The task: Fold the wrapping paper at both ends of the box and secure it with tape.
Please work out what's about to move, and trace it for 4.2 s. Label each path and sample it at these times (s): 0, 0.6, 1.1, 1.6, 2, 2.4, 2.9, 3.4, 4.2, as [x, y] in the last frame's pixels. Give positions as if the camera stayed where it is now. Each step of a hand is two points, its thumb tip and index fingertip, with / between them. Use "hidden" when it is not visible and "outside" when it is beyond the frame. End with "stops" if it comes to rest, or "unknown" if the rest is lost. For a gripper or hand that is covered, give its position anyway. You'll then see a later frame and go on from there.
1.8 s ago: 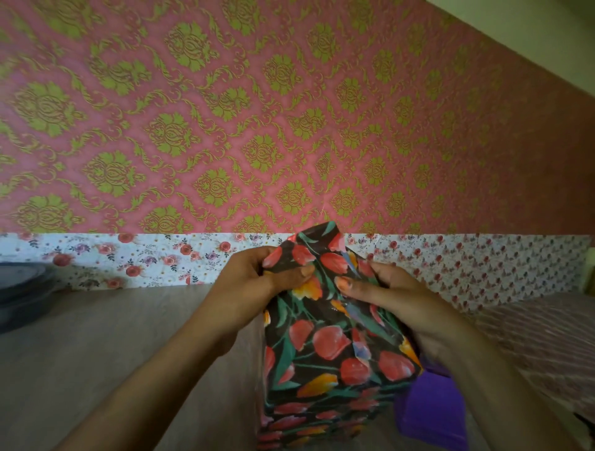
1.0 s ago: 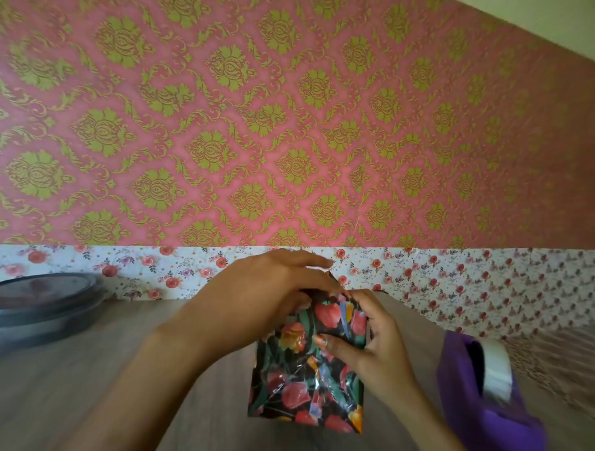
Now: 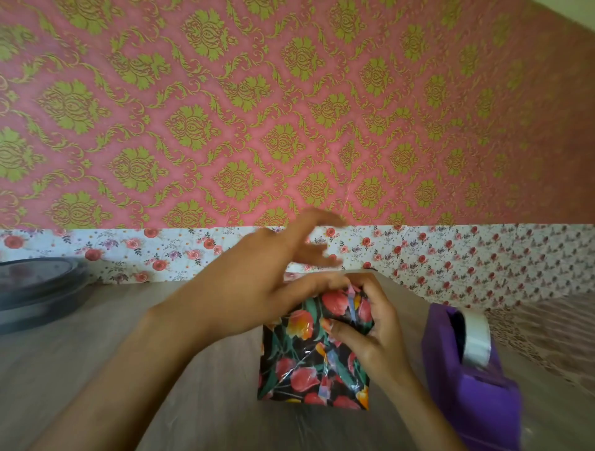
box wrapped in tulip-print paper: [314, 344] [319, 317] [322, 344] [304, 353] [312, 365] [307, 368] [311, 368] [330, 324] [360, 313]
left hand: [352, 278]/[356, 218] [318, 257]/[327, 248] [299, 258]/[311, 264] [283, 260]/[302, 247] [292, 244]/[313, 259] [294, 245]/[310, 265] [261, 316]/[284, 274] [321, 359]/[342, 253] [368, 363]/[355, 286]
right hand: [322, 320]/[331, 284] [330, 277]/[325, 249] [319, 254]/[316, 247] [302, 256]/[298, 239] [325, 269]/[314, 266] [313, 376]/[313, 292] [316, 366]/[335, 214] [350, 368]/[371, 232] [500, 348]/[502, 364]

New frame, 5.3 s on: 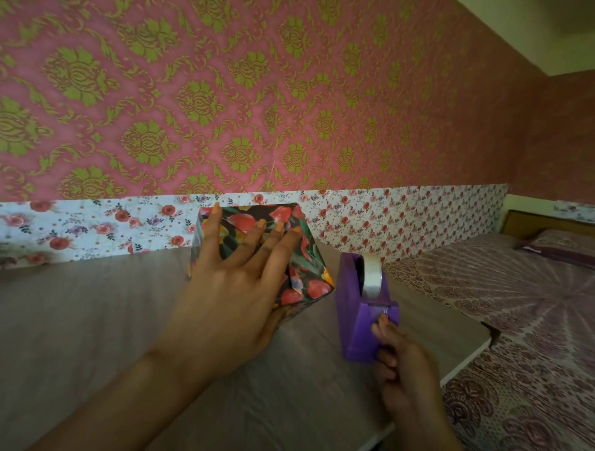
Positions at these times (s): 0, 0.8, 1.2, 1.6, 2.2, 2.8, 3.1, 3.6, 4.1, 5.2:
left hand: [291, 298]/[278, 233] [295, 323]/[291, 264] [294, 312]/[287, 265] [285, 320]/[275, 260] [287, 302]/[265, 246] [290, 303]/[272, 241] [287, 303]/[267, 244] [282, 303]/[266, 258] [286, 312]/[282, 272] [289, 311]/[283, 275]
right hand: [370, 324]/[377, 321] [294, 228]/[288, 213] [278, 218]/[300, 206] [295, 231]/[295, 228] [391, 270]/[390, 272] [385, 309]/[408, 318] [380, 315]/[390, 322] [374, 327]/[393, 339] [253, 202]/[257, 182] [233, 232]/[230, 216]

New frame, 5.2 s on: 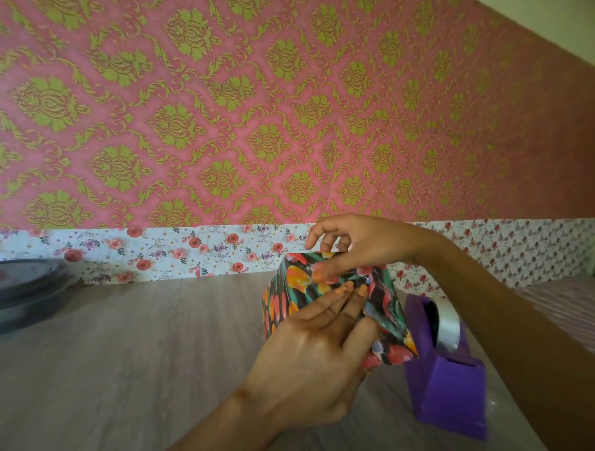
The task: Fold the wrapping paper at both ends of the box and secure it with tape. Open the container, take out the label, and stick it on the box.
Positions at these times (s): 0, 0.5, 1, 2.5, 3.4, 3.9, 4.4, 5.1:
box wrapped in tulip-print paper: [335, 305] [321, 291] [315, 292] [336, 292] [334, 291] [290, 345] [268, 347] [282, 356]
left hand: [365, 361]/[359, 321] [355, 344]/[345, 289] [377, 346]/[348, 297] [374, 348]/[340, 256] [355, 342]/[329, 262] [306, 322]/[269, 256] [255, 356]/[217, 282] [209, 353]/[188, 279]
right hand: [310, 273]/[304, 255] [459, 254]/[462, 262] [454, 341]/[489, 353] [458, 370]/[462, 376] [380, 300]/[388, 269] [318, 404]/[317, 318] [282, 310]/[281, 253] [164, 265]/[143, 249]

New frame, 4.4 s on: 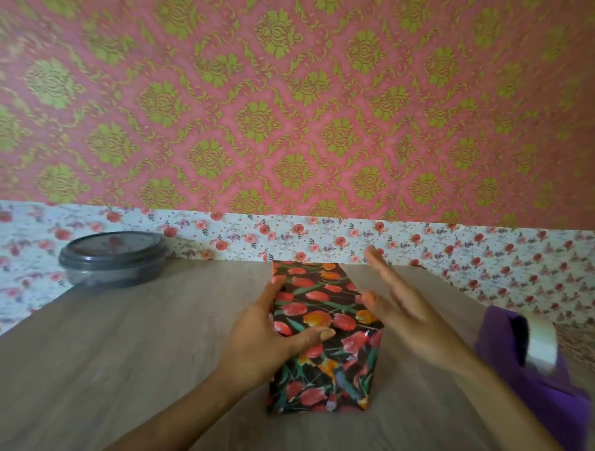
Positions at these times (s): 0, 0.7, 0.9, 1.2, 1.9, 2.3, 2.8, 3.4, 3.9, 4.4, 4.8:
box wrapped in tulip-print paper: [324, 337] [333, 347] [333, 316] stops
round grey lid: [113, 248] [113, 248] [113, 248] [113, 248] [145, 258] [151, 259] [148, 261] [154, 252] [154, 255] [160, 252] [158, 250]
clear round plastic container: [115, 272] [115, 272] [115, 272] [115, 272] [141, 278] [149, 285] [150, 285] [154, 275] [152, 279] [160, 274] [159, 274]
left hand: [332, 337]/[294, 266] [290, 327]/[270, 260] [168, 310]/[160, 266] [109, 274]/[105, 245] [183, 272]/[178, 257] [163, 278]/[171, 253] [156, 267]/[165, 259] [167, 270]/[169, 248] [171, 270]/[173, 255] [177, 266]/[194, 242] [176, 261]/[194, 239]
right hand: [365, 297]/[358, 244] [258, 244]/[240, 229] [157, 269]/[148, 256] [145, 291]/[149, 283] [185, 266]/[199, 265] [190, 268]/[197, 265] [192, 271]/[196, 266] [175, 279]/[179, 274] [175, 277]/[176, 277] [181, 284]/[178, 277] [181, 282]/[176, 277]

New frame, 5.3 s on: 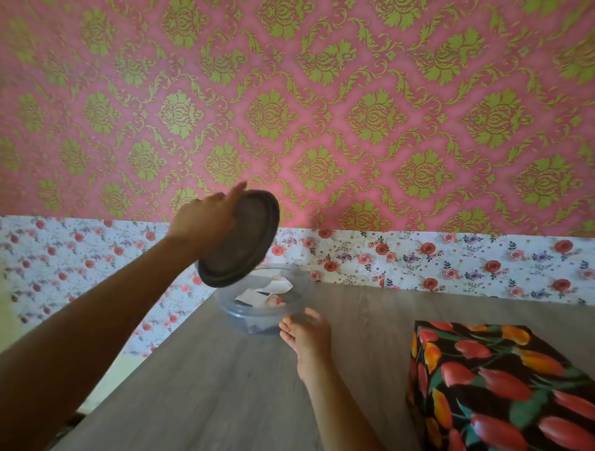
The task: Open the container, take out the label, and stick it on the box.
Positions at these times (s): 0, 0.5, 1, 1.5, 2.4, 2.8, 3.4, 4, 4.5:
round grey lid: [239, 239] [309, 242] [345, 283] [362, 297] [365, 311] stops
floral sticker label: [271, 300] [269, 298] [266, 296] [263, 294] [265, 266] [305, 248] outside outside outside
white backing paper: hidden hidden hidden hidden [266, 268] [300, 263] outside outside hidden
left hand: [235, 207]/[245, 176] [262, 231]/[270, 226] [302, 281]/[302, 272] [264, 293]/[264, 284] [250, 270]/[256, 260] [283, 264]/[299, 245] [593, 450]/[586, 402] outside outside
right hand: [283, 320]/[288, 312] [312, 287]/[334, 280] [346, 289]/[376, 292] [338, 303]/[395, 310] [309, 288]/[336, 270] [301, 270]/[298, 274] outside outside unknown

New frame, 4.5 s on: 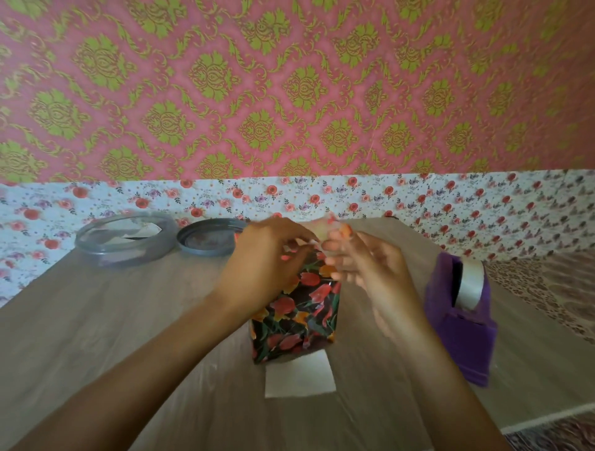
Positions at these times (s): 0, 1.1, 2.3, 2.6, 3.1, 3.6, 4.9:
floral sticker label: [322, 230] [432, 251] [465, 272] [448, 245] [315, 218] [278, 247] [280, 234]
white backing paper: [299, 376] [316, 400] [406, 351] [396, 345] stops
left hand: [306, 247]/[312, 241] [309, 435]/[321, 415] [425, 364]/[405, 345] [416, 282]/[404, 230] [291, 208]/[309, 187] [271, 211]/[264, 177] [266, 236]/[261, 232]
right hand: [346, 231]/[327, 234] [396, 272]/[435, 254] [425, 308]/[472, 271] [445, 251]/[459, 235] [331, 213]/[336, 189] [275, 227]/[277, 200] [283, 225]/[291, 233]

